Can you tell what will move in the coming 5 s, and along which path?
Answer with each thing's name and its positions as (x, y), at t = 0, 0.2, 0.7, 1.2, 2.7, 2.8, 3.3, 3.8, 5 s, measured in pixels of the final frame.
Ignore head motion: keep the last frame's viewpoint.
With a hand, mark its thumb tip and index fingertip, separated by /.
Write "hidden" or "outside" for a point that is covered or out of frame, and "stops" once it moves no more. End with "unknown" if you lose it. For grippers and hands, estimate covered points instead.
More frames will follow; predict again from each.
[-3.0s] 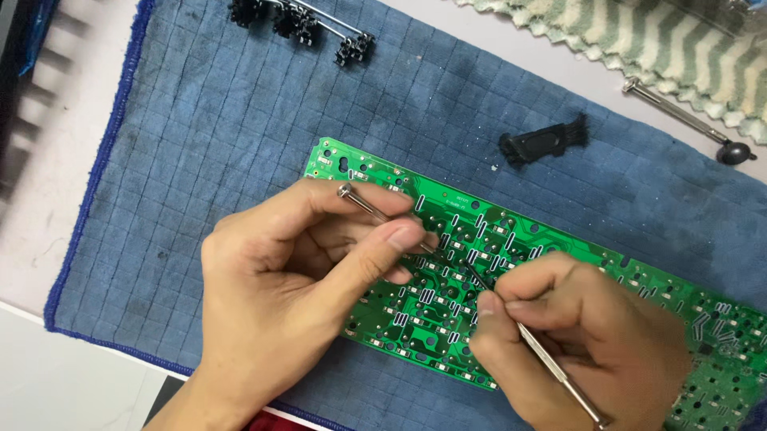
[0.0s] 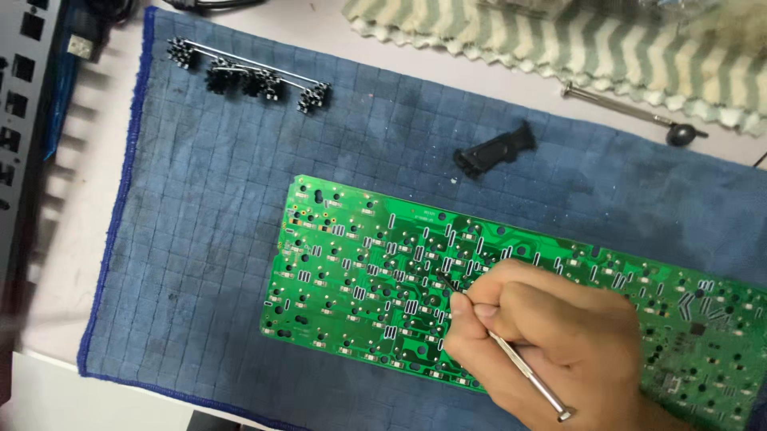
silver precision screwdriver: hidden (293, 245) (331, 227) (352, 248) (355, 243) stops
left hand: (88, 357)/(127, 321) (280, 243)/(299, 229) (332, 225)/(336, 212) (357, 248)/(359, 239) (364, 243)/(368, 237) stops
right hand: (451, 304)/(529, 343) (448, 300)/(527, 345) (444, 302)/(521, 342) (445, 300)/(511, 345) (457, 300)/(499, 334) (458, 305)/(496, 334) (451, 297)/(502, 332) (452, 301)/(503, 337) (443, 307)/(514, 343)

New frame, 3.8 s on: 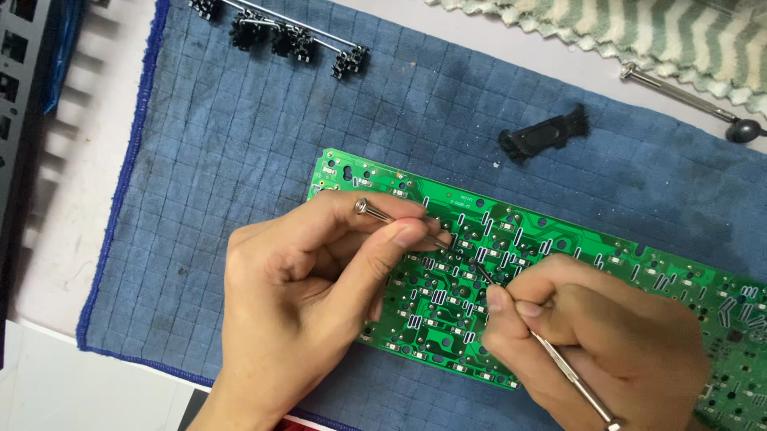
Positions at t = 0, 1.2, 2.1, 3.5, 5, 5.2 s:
right hand: (491, 295)/(550, 336) (484, 301)/(570, 345) (496, 304)/(573, 355) (489, 306)/(564, 353) stops

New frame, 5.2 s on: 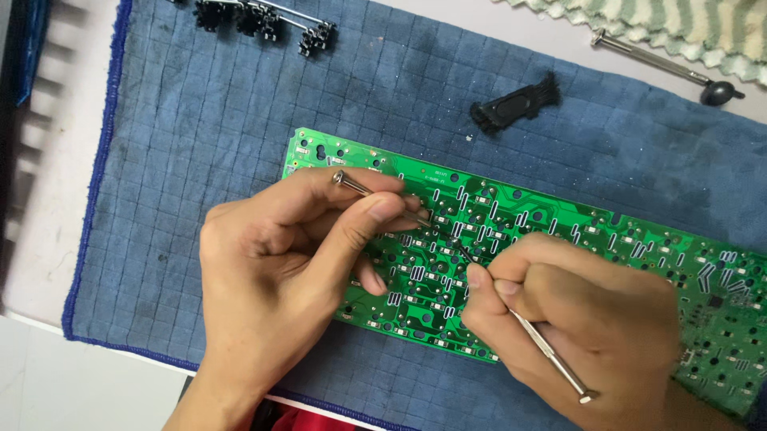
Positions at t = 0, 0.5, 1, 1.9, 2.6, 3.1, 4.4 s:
silver precision screwdriver: (386, 202) (387, 203) (385, 202) (385, 200) (384, 201) (383, 199) (364, 191)
silver precision screwdriver with black tip: (523, 321) (522, 321) (522, 320) (525, 322) (527, 321) (530, 320) (540, 300)
left hand: (390, 201)/(400, 196) (392, 200)/(398, 201) (391, 200)/(398, 201) (393, 200)/(399, 201) (392, 198)/(398, 201) (392, 199)/(397, 203) (373, 195)/(388, 190)
right hand: (470, 272)/(538, 322) (470, 271)/(536, 320) (468, 272)/(532, 320) (471, 275)/(540, 320) (473, 272)/(540, 320) (479, 276)/(542, 314) (468, 271)/(555, 293)

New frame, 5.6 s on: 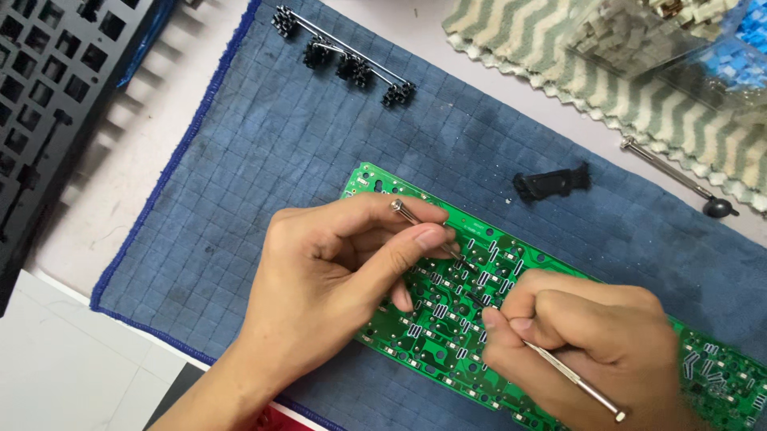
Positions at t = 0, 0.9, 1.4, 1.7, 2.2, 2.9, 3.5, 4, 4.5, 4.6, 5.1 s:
silver precision screwdriver: (429, 233) (429, 232) (429, 232) (427, 231) (431, 250) (428, 257) (439, 246) (444, 261) (451, 270) (450, 269) (447, 263)
silver precision screwdriver with black tip: (545, 356) (555, 362) (570, 361) (742, 268) (698, 268) (599, 363) (623, 300) (736, 365) (604, 382) (592, 384) (571, 383)
small black double-ended brush: (551, 183) (551, 183) (551, 183) (551, 183) (595, 222) (524, 280) (531, 254) (544, 200) stops
left hand: (436, 235)/(444, 231) (435, 237)/(444, 225) (435, 235)/(442, 227) (430, 219)/(444, 222) (437, 236)/(448, 241) (430, 235)/(439, 239) (441, 230)/(439, 252) (455, 271)/(457, 253) (458, 281)/(456, 264) (457, 277)/(456, 261) (455, 268)/(453, 253)
right hand: (486, 315)/(574, 349) (493, 323)/(573, 354) (503, 319)/(578, 359) (709, 233)/(637, 219) (568, 244)/(678, 316) (512, 330)/(600, 409) (528, 272)/(627, 332) outside/(631, 303) (536, 339)/(586, 358) (529, 336)/(587, 371) (523, 327)/(565, 369)

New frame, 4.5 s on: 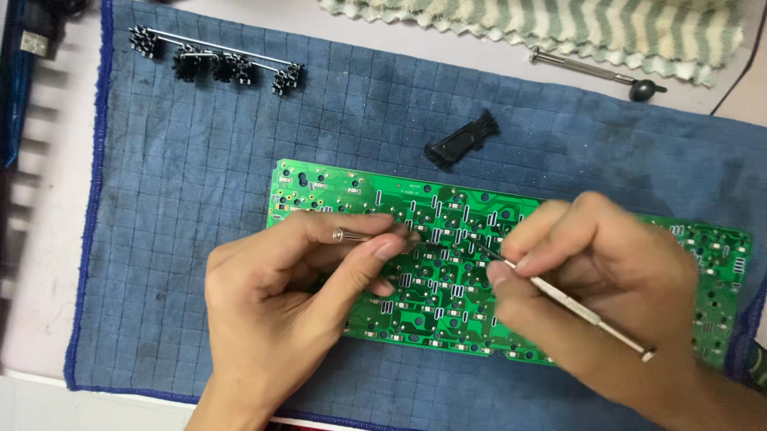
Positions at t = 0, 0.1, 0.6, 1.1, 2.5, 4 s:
silver precision screwdriver with black tip: (561, 298) (552, 303) (533, 309) (529, 303) (526, 300) (533, 299)
right hand: (492, 278)/(538, 281) (487, 276)/(543, 292) (480, 270)/(524, 297) (471, 261)/(532, 302) (468, 261)/(549, 299) (471, 257)/(548, 295)

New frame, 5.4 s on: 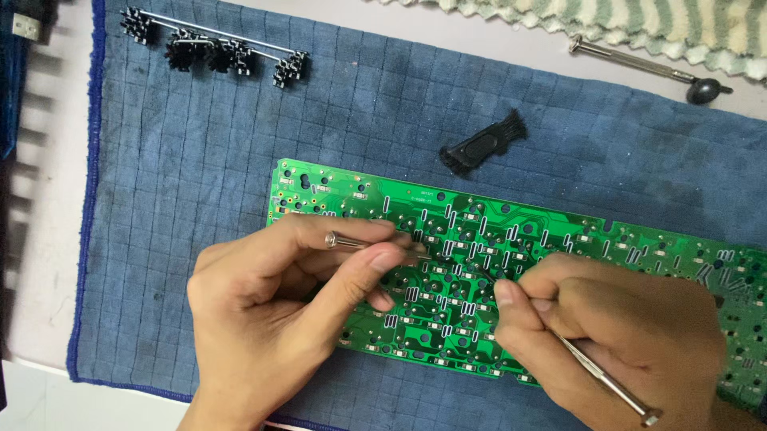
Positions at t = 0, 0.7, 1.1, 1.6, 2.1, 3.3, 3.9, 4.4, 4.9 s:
silver precision screwdriver: (381, 248) (381, 249) (380, 247) (382, 247) (382, 245) (394, 248) (392, 254) (388, 264) (395, 275)
silver precision screwdriver with black tip: (564, 342) (565, 344) (560, 340) (563, 343) (565, 344) (618, 144) (711, 232) outside (610, 286)
small black double-ended brush: (483, 142) (483, 142) (483, 142) (483, 142) (483, 142) (483, 142) (532, 224) (529, 146) (529, 146)
left hand: (394, 255)/(388, 237) (394, 255)/(387, 236) (394, 254)/(386, 234) (393, 255)/(386, 235) (392, 252)/(386, 234) (402, 254)/(401, 245) (400, 261)/(404, 246) (401, 272)/(398, 267) (404, 282)/(404, 277)
right hand: (495, 294)/(586, 347) (494, 291)/(586, 349) (494, 290)/(587, 341) (498, 292)/(584, 346) (497, 284)/(595, 345) (530, 185)/(588, 213) (564, 263)/(703, 357) (643, 180)/(716, 252) (567, 273)/(546, 268)

